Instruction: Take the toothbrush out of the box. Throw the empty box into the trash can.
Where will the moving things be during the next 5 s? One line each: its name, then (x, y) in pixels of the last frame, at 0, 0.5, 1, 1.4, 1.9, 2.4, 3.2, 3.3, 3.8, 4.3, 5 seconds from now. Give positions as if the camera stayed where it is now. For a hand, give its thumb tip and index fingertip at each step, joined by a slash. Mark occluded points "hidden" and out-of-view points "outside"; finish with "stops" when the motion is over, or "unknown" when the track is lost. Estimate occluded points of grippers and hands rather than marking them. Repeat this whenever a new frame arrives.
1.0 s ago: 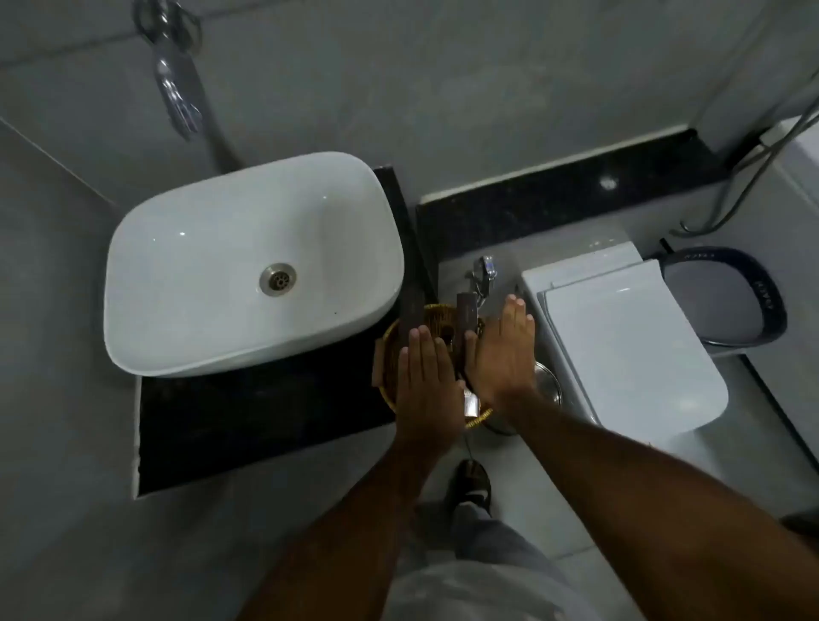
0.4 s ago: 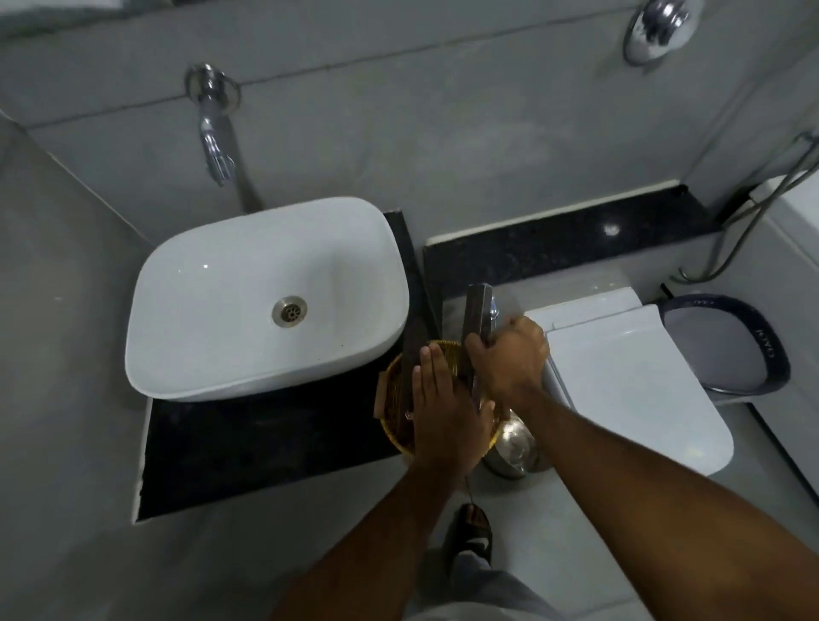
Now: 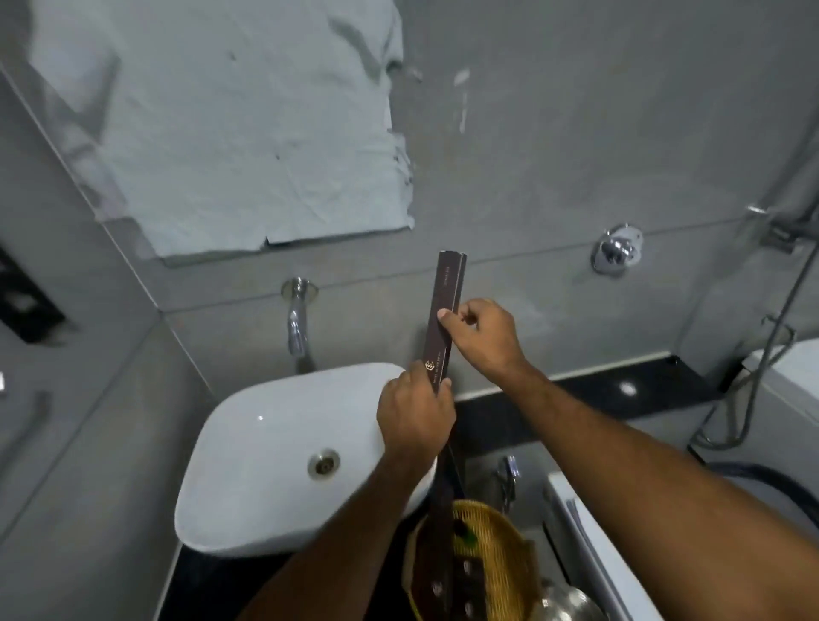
long brown toothbrush box: (443, 318) (368, 266) (369, 281) (374, 274) (391, 273) (361, 234) (453, 203) (487, 235) (627, 437) outside hidden
white toothbrush: hidden hidden hidden hidden hidden hidden (351, 315) (353, 322) (573, 430) (550, 590) (608, 547)
small red and blue toothpaste tube: hidden hidden hidden hidden hidden hidden (369, 345) (372, 353) (597, 457) (566, 613) (625, 572)
left hand: (447, 381)/(427, 375) (376, 333)/(356, 324) (367, 346)/(348, 329) (385, 338)/(367, 334) (315, 293)/(354, 292) (334, 306)/(362, 303) (353, 345)/(362, 363) (356, 354)/(367, 370) (592, 468)/(597, 476) (561, 619)/outside (614, 578)/(616, 593)
right hand: (444, 312)/(459, 332) (388, 184)/(384, 195) (384, 209)/(387, 209) (383, 192)/(386, 224) (402, 274)/(383, 260) (372, 229)/(341, 230) (473, 202)/(452, 191) (510, 243)/(496, 234) (622, 458)/(630, 446) outside (649, 575)/(640, 568)

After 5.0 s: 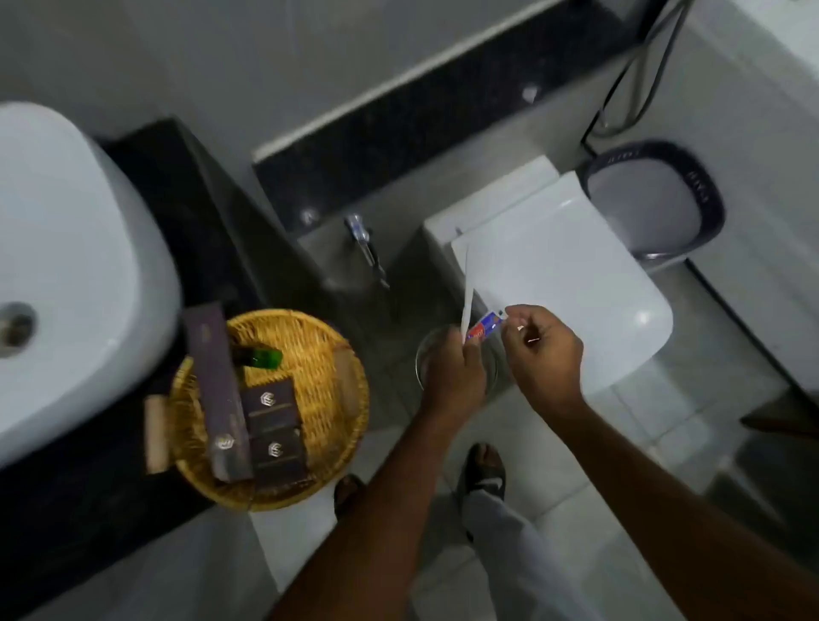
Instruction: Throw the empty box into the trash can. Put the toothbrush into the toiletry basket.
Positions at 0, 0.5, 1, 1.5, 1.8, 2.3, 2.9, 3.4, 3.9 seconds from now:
white toothbrush: (467, 302) (208, 335) (165, 362) (263, 359) (284, 360) (284, 363) (283, 388) stops
small red and blue toothpaste tube: (485, 327) (253, 356) (96, 413) (156, 403) (175, 404) (179, 395) (279, 415) (319, 392) (317, 393)
left hand: (473, 336)/(475, 350) (203, 370)/(221, 365) (64, 426)/(61, 436) (145, 421)/(153, 429) (165, 420)/(172, 425) (166, 413)/(177, 410) (268, 414)/(280, 403) (246, 372)/(235, 350) (243, 357)/(230, 343)
right hand: (513, 323)/(502, 319) (258, 320)/(209, 318) (216, 371)/(213, 349) (269, 395)/(277, 407) (290, 396)/(302, 399) (293, 404)/(302, 406) (291, 422)/(298, 420) (308, 433)/(335, 430) (308, 429)/(338, 420)

